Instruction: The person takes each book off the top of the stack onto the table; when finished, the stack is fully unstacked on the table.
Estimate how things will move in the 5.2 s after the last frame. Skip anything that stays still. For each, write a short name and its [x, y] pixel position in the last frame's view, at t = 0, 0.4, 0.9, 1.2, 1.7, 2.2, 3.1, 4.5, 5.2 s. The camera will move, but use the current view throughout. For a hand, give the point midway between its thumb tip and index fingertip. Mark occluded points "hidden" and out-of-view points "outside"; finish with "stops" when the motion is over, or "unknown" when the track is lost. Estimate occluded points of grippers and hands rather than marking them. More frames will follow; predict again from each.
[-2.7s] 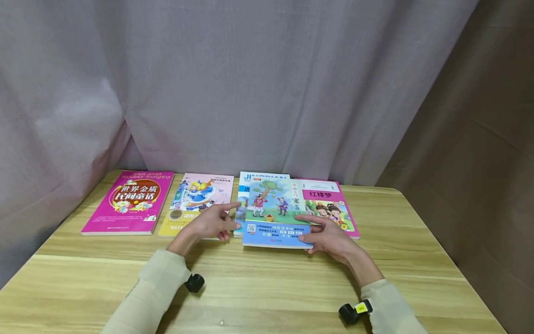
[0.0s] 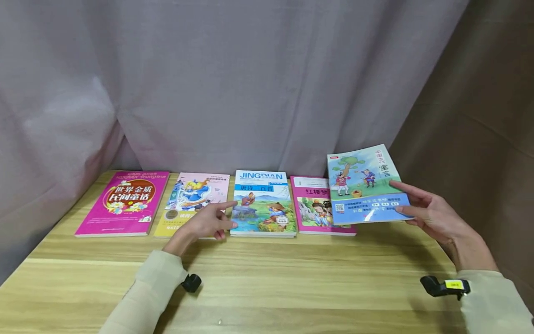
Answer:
green and blue fairy tale book: [367, 186] [381, 197] [385, 206] [383, 208] [380, 208] [376, 207] stops
right hand: [400, 194] [411, 203] [413, 211] [411, 216] [412, 220] [410, 219] [409, 206] [330, 206] [302, 216]

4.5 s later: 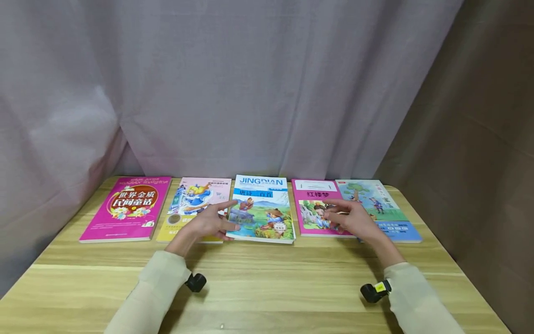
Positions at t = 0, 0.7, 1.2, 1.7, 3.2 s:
white and blue JINGDIAN poetry book: [260, 208] [257, 211] [254, 213] [248, 213] [189, 204]
left hand: [249, 213] [246, 214] [240, 214] [234, 213] [169, 213]
right hand: [332, 208] [304, 218] [295, 226] stops

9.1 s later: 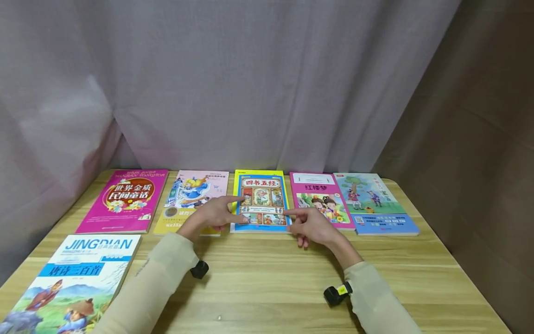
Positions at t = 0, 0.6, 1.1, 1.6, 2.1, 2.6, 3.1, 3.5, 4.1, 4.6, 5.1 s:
blue-bordered illustrated classics book: [262, 202] [260, 203] [259, 204] [258, 206] [253, 205] [243, 198] [224, 192] [203, 197] [184, 248] [169, 280] [167, 286]
left hand: [256, 209] [252, 209] [249, 207] [248, 206] [245, 202] [233, 198] [212, 193] [186, 202] [158, 251] [150, 285] [149, 293]

